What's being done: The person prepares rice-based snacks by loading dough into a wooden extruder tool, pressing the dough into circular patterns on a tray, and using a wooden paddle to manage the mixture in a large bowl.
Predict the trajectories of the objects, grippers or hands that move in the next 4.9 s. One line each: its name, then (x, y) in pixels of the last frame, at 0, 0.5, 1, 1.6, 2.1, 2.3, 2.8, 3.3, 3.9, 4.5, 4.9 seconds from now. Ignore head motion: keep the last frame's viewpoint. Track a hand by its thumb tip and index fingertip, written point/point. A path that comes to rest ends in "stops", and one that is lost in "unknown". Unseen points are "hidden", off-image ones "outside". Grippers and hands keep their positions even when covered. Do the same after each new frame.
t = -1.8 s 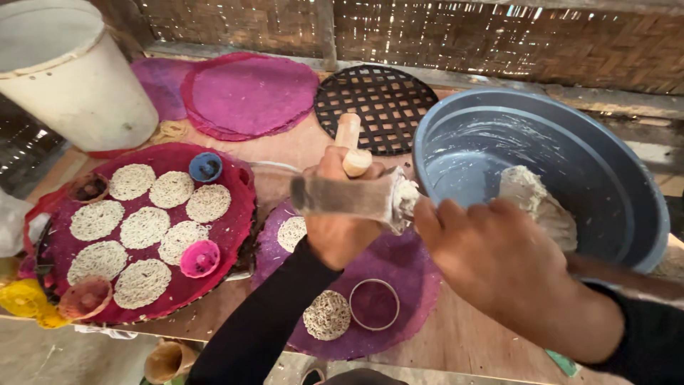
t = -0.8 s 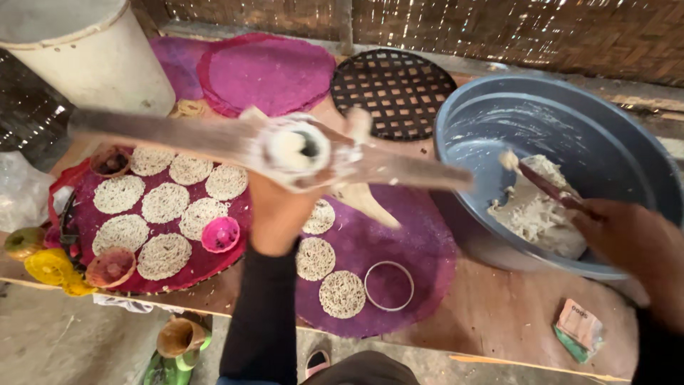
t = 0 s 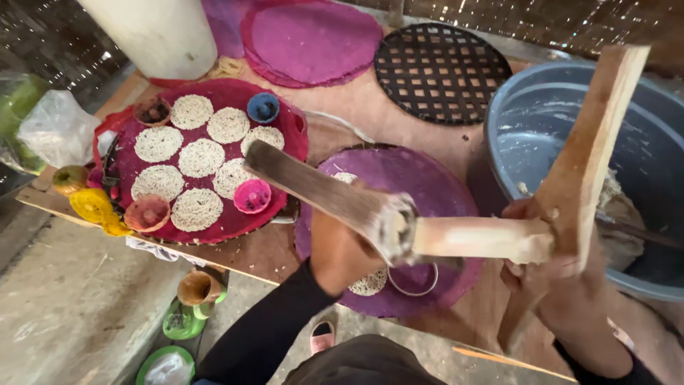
wooden extruder barrel with handles: (390, 228) (426, 293) (465, 271) (424, 255) (439, 259) (425, 244) (417, 249) (416, 229) (379, 216) (369, 213) (354, 201)
pale wooden plunger with handles: (550, 230) (474, 276) (526, 270) (451, 245) (465, 247) (453, 237) (442, 240) (450, 230) (414, 200) (394, 185) (377, 174)
white ring mold: (413, 276) (413, 276) (413, 276) (413, 276) (413, 276) (413, 276) (413, 276) (413, 276) (418, 267) (415, 263) (392, 234)
left hand: (410, 236)/(396, 200) (447, 307)/(439, 279) (323, 153)/(397, 111) (348, 158)/(365, 166) (364, 169)/(372, 178) (356, 158)/(364, 169) (345, 162)/(355, 174) (343, 144)/(377, 142) (421, 232)/(412, 196) (403, 220)/(393, 187) (388, 208)/(380, 179)
right hand: (571, 238)/(525, 214) (459, 343)/(495, 243) (566, 323)/(540, 315) (480, 265)/(468, 289) (489, 260)/(505, 301) (476, 256)/(497, 285) (460, 252)/(467, 273) (473, 254)/(481, 270) (418, 288)/(436, 244) (406, 282)/(424, 241) (382, 240)/(387, 217)

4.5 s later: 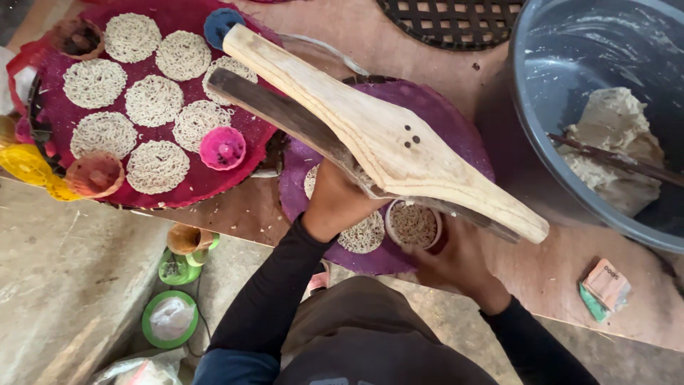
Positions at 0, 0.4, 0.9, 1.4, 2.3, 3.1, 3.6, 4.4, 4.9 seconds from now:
wooden extruder barrel with handles: (363, 180) (345, 165) (409, 153) (370, 163) (357, 155) (389, 125) (428, 184) (399, 195) (430, 214)
pale wooden plunger with handles: (393, 144) (372, 130) (456, 140) (399, 153) (392, 147) (437, 130) (471, 149) (538, 214) (661, 123)
dark wooden paddle: (622, 161) (622, 161) (622, 161) (622, 161) (622, 161) (622, 161) (622, 161) (622, 161) (576, 145)
white ring mold: (414, 225) (389, 193) (383, 178) stops
left hand: (405, 189)/(392, 146) (386, 175)/(376, 137) (363, 133)/(379, 126) (283, 61)/(300, 83) (281, 71)/(291, 94) (397, 144)/(405, 102) (423, 192)/(426, 160) (394, 232)/(412, 193) (415, 240)/(452, 212)
right hand: (404, 247)/(425, 201) (378, 202)/(382, 174) (477, 191)/(458, 200) (435, 162)/(439, 208) (422, 165)/(453, 197) (464, 154)/(469, 186) (471, 57)/(477, 29) (573, 201)/(575, 196) (571, 89)/(547, 87)

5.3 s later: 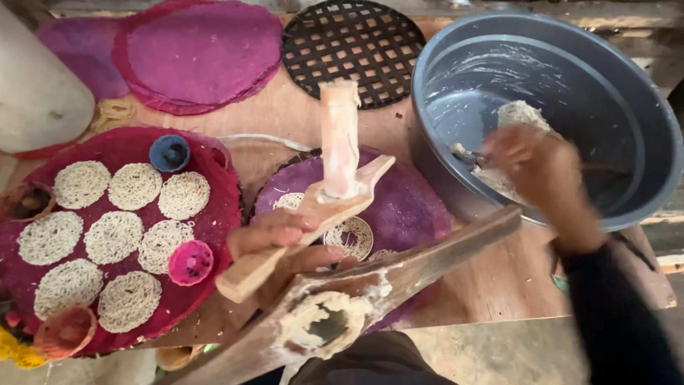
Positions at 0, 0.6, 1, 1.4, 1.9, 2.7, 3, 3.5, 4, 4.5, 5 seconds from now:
wooden extruder barrel with handles: (326, 323) (370, 306) (387, 309) (387, 309) (383, 322) (369, 291) (370, 245) (389, 189) (417, 200) (386, 191) (394, 194)
pale wooden plunger with handles: (337, 198) (351, 191) (356, 199) (354, 201) (351, 212) (339, 202) (332, 179) (326, 142) (347, 142) (316, 153) (314, 141)
dark wooden paddle: (476, 158) (497, 145) (642, 78) (619, 95) (644, 98) (540, 175) (537, 164) (547, 152) (608, 263) (446, 200) (487, 189)
left hand: (329, 274)/(318, 224) (372, 265)/(358, 237) (360, 277)/(361, 244) (371, 278)/(364, 247) (360, 292)/(355, 261) (337, 255)/(313, 231) (347, 199)/(319, 191) (393, 168)/(364, 162) (408, 157)/(380, 160) (359, 162)/(342, 161) (385, 150)/(342, 156)
right hand: (530, 156)/(495, 153) (525, 141)/(530, 144) (578, 89)/(588, 95) (561, 113)/(566, 117) (576, 113)/(579, 119) (519, 183)/(505, 173) (545, 176)/(538, 162) (581, 172)/(558, 164) (481, 234)/(467, 210) (465, 235)/(468, 216) (522, 224)/(511, 198)

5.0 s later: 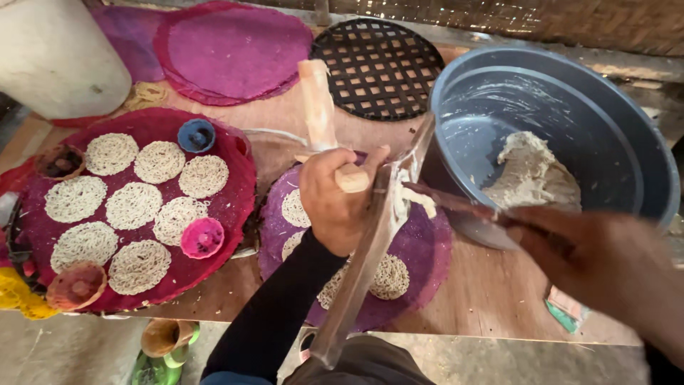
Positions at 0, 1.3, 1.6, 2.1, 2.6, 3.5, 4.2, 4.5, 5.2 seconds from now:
wooden extruder barrel with handles: (393, 198) (273, 217) (338, 253) (355, 294) (390, 234) (348, 214) (348, 201) (294, 209) (286, 223)
pale wooden plunger with handles: (326, 139) (385, 290) (513, 252) (466, 278) (460, 234) (376, 205) (409, 207) (337, 180) (318, 191)
dark wooden paddle: (486, 214) (573, 218) stops
left hand: (390, 156)/(350, 156) (312, 195)/(289, 168) (372, 294)/(370, 255) (383, 320)/(381, 287) (370, 260)/(377, 204) (271, 142)/(289, 145) (357, 239)/(360, 169) (345, 230)/(323, 179) (331, 236)/(308, 189)
right hand: (511, 243)/(504, 218) (436, 267)/(447, 243) (477, 285)/(474, 241) (441, 331)/(475, 225) (487, 280)/(455, 267) (411, 222)/(422, 257) (439, 233)/(424, 239) (387, 251)/(372, 217) (357, 261)/(349, 218)

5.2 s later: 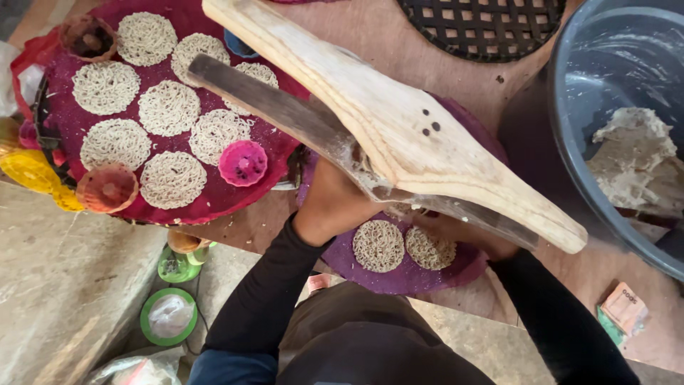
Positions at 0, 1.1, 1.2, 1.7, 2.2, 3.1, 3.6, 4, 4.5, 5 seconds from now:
wooden extruder barrel with handles: (358, 166) (541, 239) (554, 249) (547, 258) (578, 254) (557, 253) (460, 242) (413, 285) (388, 290) (399, 279)
pale wooden plunger with handles: (406, 134) (634, 253) (649, 269) (635, 263) (659, 273) (639, 262) (512, 244) (466, 237) (420, 274) (434, 264)
white ring mold: (411, 212) (387, 271) stops
round tray with purple mesh: (401, 198) (401, 198) (401, 198) (405, 196) (405, 210) (397, 227) (394, 199) stops
left hand: (412, 193)/(393, 129) (444, 305)/(435, 299) (420, 340)/(413, 332) (410, 304)/(412, 316) (376, 308)/(382, 318) (308, 261)/(308, 265) (329, 228)/(289, 193) (221, 223)/(329, 194) (256, 214)/(287, 231) (287, 209)/(304, 225)
right hand: (413, 218)/(419, 170) (549, 342)/(515, 280) (563, 351)/(526, 289) (570, 360)/(519, 294) (590, 360)/(538, 287) (570, 354)/(532, 282) (520, 324)/(503, 286) (508, 259)/(497, 264) (461, 271)/(456, 295) (469, 267)/(509, 295)

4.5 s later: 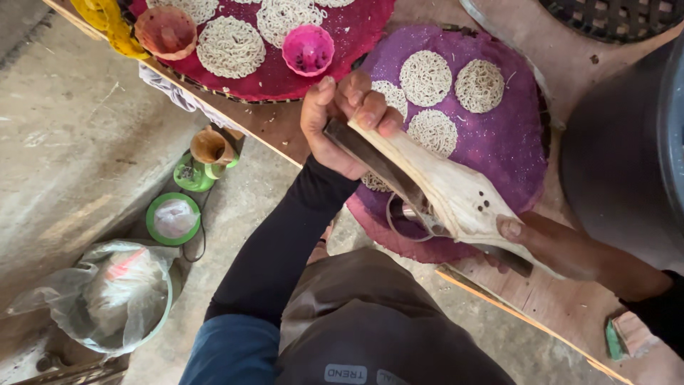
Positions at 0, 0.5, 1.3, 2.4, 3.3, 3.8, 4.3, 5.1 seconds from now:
wooden extruder barrel with handles: (425, 209) (437, 205) (416, 192) (340, 133) (352, 151) (543, 216) (509, 193) (516, 197)
pale wooden plunger with handles: (465, 201) (480, 199) (463, 203) (419, 138) (463, 171) outside (636, 268) outside
white ring mold: (413, 216) (413, 216) (413, 216) (425, 217) (484, 188) (532, 164) stops
left hand: (324, 80)/(348, 109) (350, 97)/(361, 118) (341, 92)/(353, 112) (443, 178)/(427, 133) (476, 197)/(493, 151) (541, 202)/(568, 184) (486, 215)/(497, 185) (547, 217)/(592, 154)
right hand: (502, 218)/(483, 247) (511, 218)/(540, 262) (494, 226)/(521, 257) (413, 245)/(456, 181) outside/(654, 180) outside (682, 259)/(683, 244) outside/(673, 114)

